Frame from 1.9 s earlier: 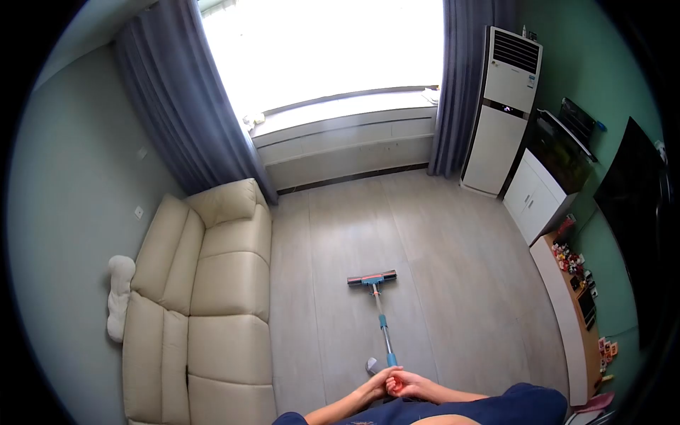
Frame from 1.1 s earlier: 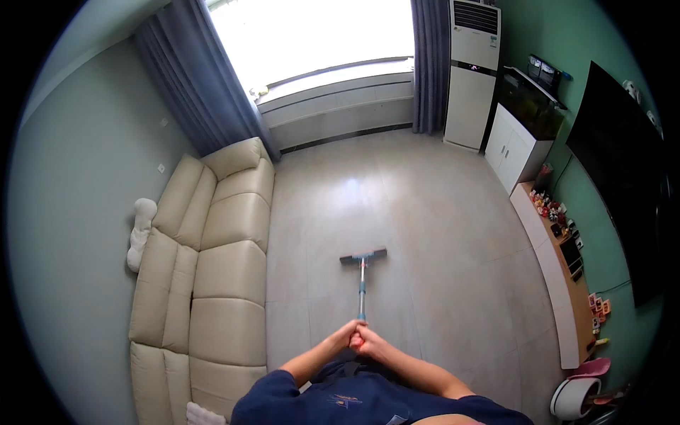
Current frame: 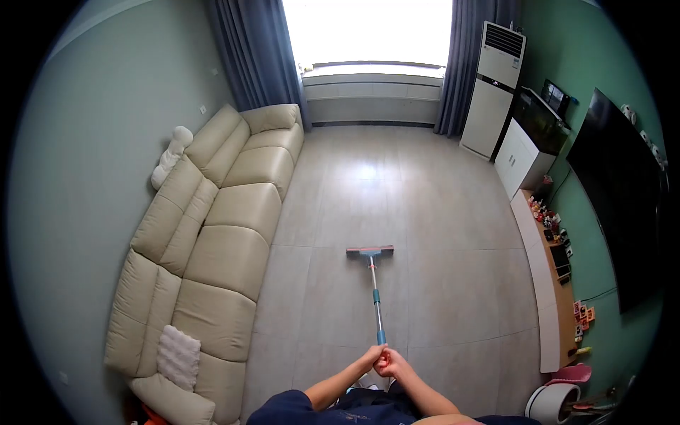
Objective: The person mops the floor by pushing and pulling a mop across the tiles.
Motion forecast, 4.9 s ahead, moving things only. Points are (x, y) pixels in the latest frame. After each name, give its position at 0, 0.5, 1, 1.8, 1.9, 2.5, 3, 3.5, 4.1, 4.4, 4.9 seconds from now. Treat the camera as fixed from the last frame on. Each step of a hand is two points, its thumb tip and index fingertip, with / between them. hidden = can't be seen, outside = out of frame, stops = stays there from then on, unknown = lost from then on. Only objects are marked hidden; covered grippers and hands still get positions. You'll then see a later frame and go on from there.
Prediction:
blue sponge mop with metal handle: (375, 287) (383, 275) (386, 312) (399, 383) (389, 393) outside outside outside outside outside (350, 408)
left hand: (387, 344)/(388, 352) (393, 308)/(393, 316) (388, 362)/(389, 369) (406, 408)/(403, 416) outside outside outside unknown
right hand: (378, 349)/(385, 353) (387, 309)/(394, 318) (384, 371)/(370, 384) (407, 420)/outside outside outside outside outside outside outside outside

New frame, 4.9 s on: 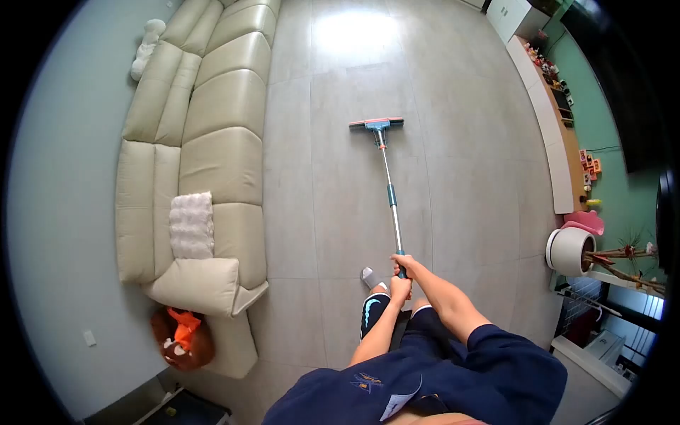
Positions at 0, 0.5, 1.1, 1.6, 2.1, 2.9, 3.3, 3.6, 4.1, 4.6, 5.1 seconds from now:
blue sponge mop with metal handle: (390, 185) (378, 112) (377, 41) (364, 12) outside outside outside outside outside stops
left hand: (410, 276)/(410, 283) (381, 193)/(377, 200) (398, 80)/(391, 90) (380, 28)/(376, 37) outside/(367, 2) outside outside outside outside outside outside
right hand: (392, 259)/(395, 262) (367, 180)/(368, 182) (381, 85)/(382, 85) (368, 40)/(370, 40) (363, 6)/(363, 5) outside outside outside outside outside outside

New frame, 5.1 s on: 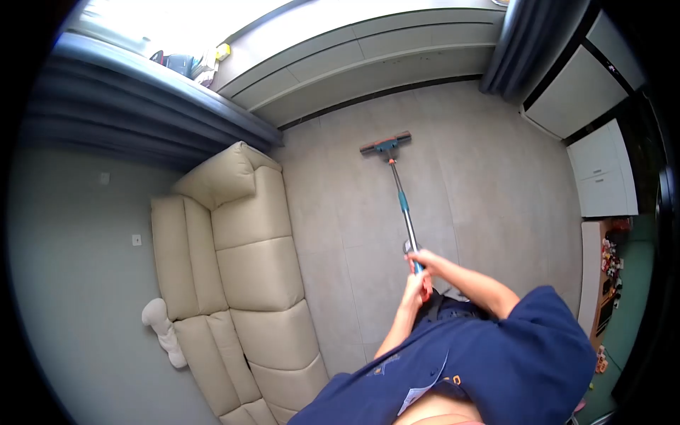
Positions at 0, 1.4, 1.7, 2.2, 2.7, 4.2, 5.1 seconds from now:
blue sponge mop with metal handle: (401, 191) (424, 402) (407, 424) outside outside outside outside
left hand: (427, 270)/(425, 279) (425, 422)/outside outside outside outside outside outside
right hand: (406, 258)/(410, 262) (420, 416)/(422, 419) outside outside outside outside outside

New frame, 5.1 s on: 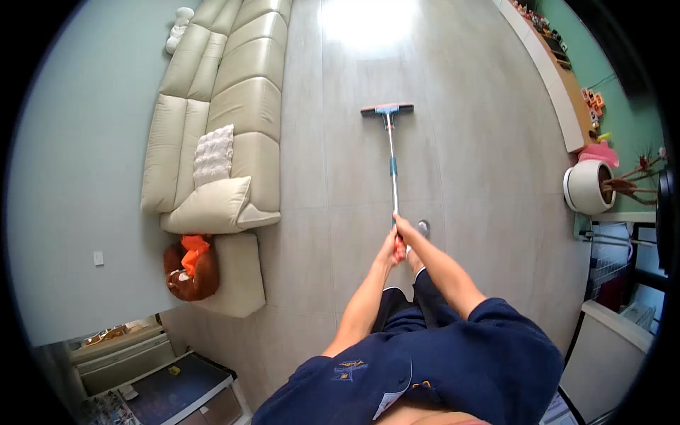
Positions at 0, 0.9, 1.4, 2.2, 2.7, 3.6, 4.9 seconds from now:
blue sponge mop with metal handle: (392, 158) (382, 278) (365, 228) (382, 199) (399, 198) (398, 70) (455, 46)
left hand: (395, 224)/(396, 241) (376, 375)/(372, 379) (352, 314)/(350, 323) (404, 288)/(403, 284) (412, 300)/(410, 305) (439, 123)/(438, 125) (513, 61)/(511, 65)
right hand: (393, 212)/(390, 226) (373, 330)/(380, 335) (364, 236)/(366, 244) (389, 231)/(393, 237) (399, 256)/(402, 266) (414, 112)/(417, 114) (460, 82)/(462, 81)

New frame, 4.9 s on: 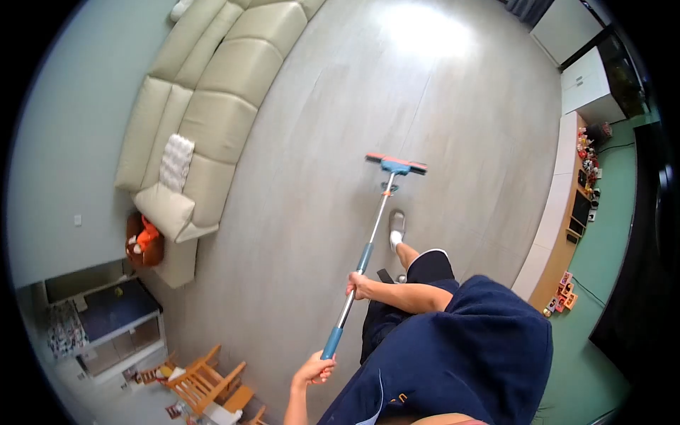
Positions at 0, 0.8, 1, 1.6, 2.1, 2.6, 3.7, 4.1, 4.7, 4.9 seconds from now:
blue sponge mop with metal handle: (370, 244) (425, 325) (418, 330) (395, 372) (339, 405) (306, 424) (321, 415) (316, 415) (290, 416) (285, 418)
left hand: (336, 362)/(332, 361) (396, 394)/(393, 393) (389, 394)/(386, 394) (380, 410)/(379, 410) outside outside outside outside outside outside
right hand: (350, 277)/(351, 279) (412, 321)/(420, 324) (408, 322)/(411, 325) (395, 350)/(399, 354) (336, 398)/(338, 401) (374, 419)/(372, 420) (314, 410)/(317, 409) (314, 407)/(314, 408) outside outside

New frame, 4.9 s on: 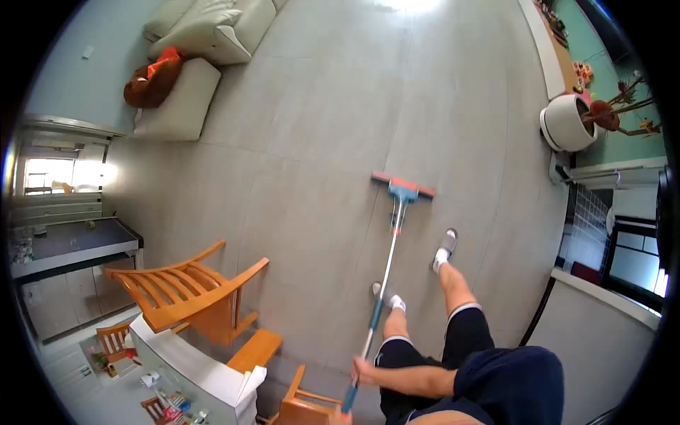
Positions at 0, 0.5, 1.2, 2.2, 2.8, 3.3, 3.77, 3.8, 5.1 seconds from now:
blue sponge mop with metal handle: (380, 295) (433, 170) (446, 65) outside outside outside outside outside outside
left hand: (348, 406)/(340, 405) (434, 288)/(425, 288) (473, 128)/(462, 130) outside outside outside outside outside outside
right hand: (351, 358)/(352, 364) (419, 233)/(426, 236) (442, 103)/(449, 105) (432, 4)/(433, 4) outside outside outside outside outside

